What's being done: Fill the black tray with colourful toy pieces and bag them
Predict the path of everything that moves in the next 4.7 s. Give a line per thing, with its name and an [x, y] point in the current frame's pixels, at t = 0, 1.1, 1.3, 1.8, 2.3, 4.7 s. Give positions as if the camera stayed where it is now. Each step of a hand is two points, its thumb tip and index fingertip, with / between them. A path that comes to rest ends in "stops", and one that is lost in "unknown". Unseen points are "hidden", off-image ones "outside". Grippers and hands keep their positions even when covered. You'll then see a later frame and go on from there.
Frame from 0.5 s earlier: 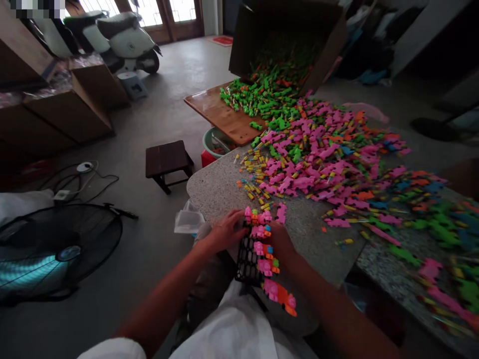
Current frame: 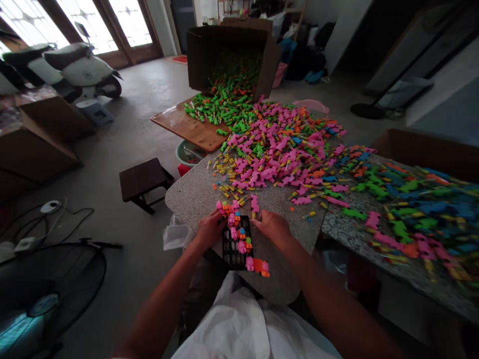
pink toy piece: [254, 204] [246, 215] stops
right hand: [255, 219]/[262, 220] [241, 230]/[240, 230] [238, 232]/[238, 230] [264, 171]/[258, 169] [265, 175]/[262, 173] [251, 246]/[245, 244]

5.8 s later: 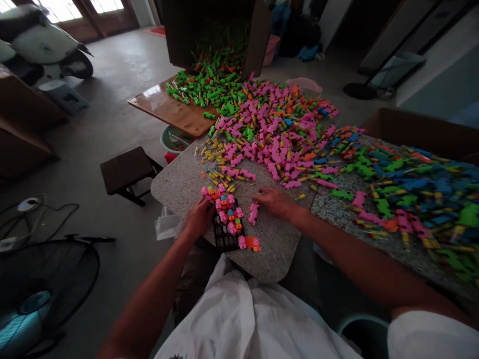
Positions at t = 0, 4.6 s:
pink toy piece: [253, 212] [256, 232]
right hand: [265, 199]/[255, 200] [245, 204]/[244, 205]

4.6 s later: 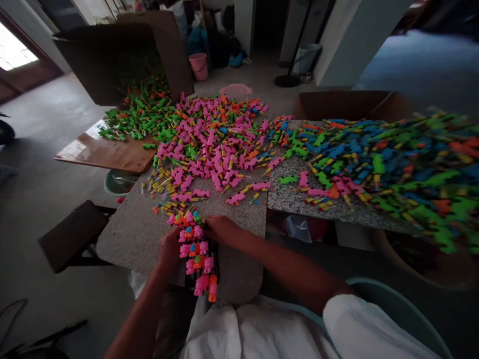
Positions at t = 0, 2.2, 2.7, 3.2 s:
right hand: [204, 228]/[204, 228] [294, 149]/[303, 146] [286, 162]/[284, 160] [289, 174]/[289, 174]

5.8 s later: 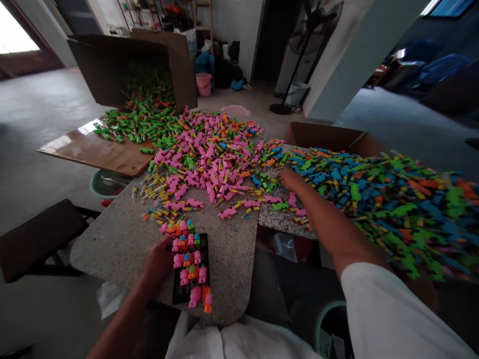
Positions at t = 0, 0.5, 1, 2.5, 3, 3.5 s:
green toy piece: hidden hidden [218, 226] [203, 255] stops
blue toy piece: [256, 182] [256, 182] [256, 182] [258, 182] [250, 183] [206, 224]

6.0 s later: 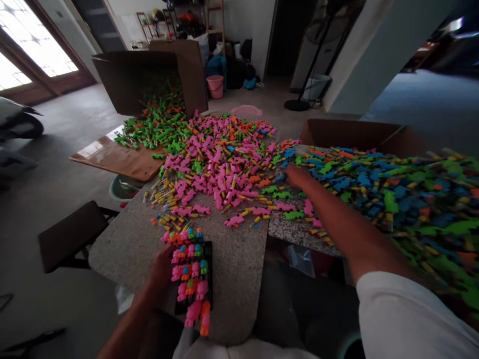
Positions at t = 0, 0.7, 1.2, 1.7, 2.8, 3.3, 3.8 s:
blue toy piece: [281, 177] [230, 247] [217, 244] [227, 237] [212, 247] [207, 248] [207, 248]
pink toy piece: [235, 220] [235, 220] [235, 220] [235, 220] [235, 220] [233, 221] [236, 210]
right hand: [290, 177]/[287, 176] [213, 255]/[212, 252] [210, 256]/[210, 257] [210, 255]/[211, 253] [211, 258]/[210, 261] [237, 229]/[233, 229] [241, 220]/[241, 218]

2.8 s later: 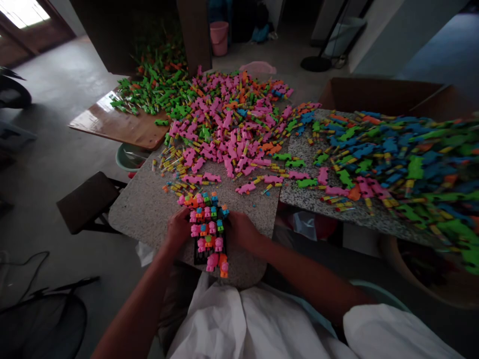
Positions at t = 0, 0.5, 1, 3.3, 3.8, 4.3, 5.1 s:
black tray: [210, 237] [206, 237] [206, 238] [206, 239] [204, 230] [211, 221] [219, 225]
pink toy piece: [245, 187] [244, 189] [247, 178] [219, 200] hidden hidden hidden
left hand: [196, 217]/[195, 218] [197, 219]/[196, 217] [196, 219]/[196, 217] [196, 218]/[195, 217] [181, 217]/[180, 213] [191, 239]/[188, 241] [200, 250]/[199, 245]
right hand: [222, 222]/[222, 224] [247, 196]/[243, 196] [252, 188]/[252, 186] [219, 213]/[216, 214] [281, 187]/[275, 186] [266, 213]/[262, 210] [237, 231]/[236, 222]

